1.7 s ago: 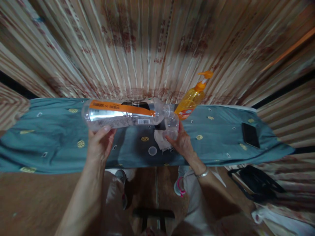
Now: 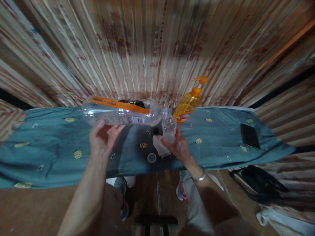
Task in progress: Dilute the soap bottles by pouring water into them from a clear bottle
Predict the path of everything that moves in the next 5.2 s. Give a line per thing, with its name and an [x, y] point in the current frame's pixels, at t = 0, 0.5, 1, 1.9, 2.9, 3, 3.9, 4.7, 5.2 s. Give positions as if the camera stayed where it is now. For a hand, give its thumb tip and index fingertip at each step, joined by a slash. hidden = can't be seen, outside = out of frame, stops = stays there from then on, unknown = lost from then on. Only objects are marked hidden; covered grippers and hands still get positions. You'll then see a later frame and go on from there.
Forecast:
large clear bottle with orange and silver label: [123, 112] [120, 115] [118, 116] stops
left hand: [108, 119]/[105, 111] [106, 122]/[104, 115] [105, 122]/[101, 113] [103, 123]/[96, 110] [103, 123]/[96, 110] [102, 124]/[96, 110] [103, 124]/[98, 112] [104, 124]/[100, 120] [104, 124]/[99, 121]

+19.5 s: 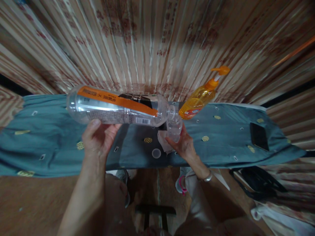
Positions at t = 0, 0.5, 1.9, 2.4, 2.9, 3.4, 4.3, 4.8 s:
left hand: [107, 116]/[99, 99] [107, 117]/[100, 101] [106, 117]/[101, 108] [105, 117]/[95, 95] [105, 117]/[95, 96] [104, 117]/[95, 97] stops

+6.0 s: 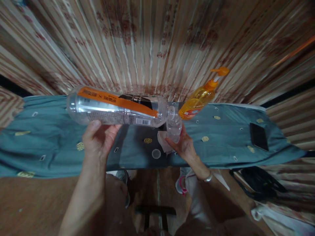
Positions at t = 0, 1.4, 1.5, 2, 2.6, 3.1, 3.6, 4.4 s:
left hand: [106, 118]/[98, 99] [104, 117]/[101, 106] [104, 116]/[101, 107] [106, 116]/[101, 108] [106, 115]/[104, 111] [106, 114]/[101, 108] [106, 114]/[103, 110] [107, 115]/[105, 106]

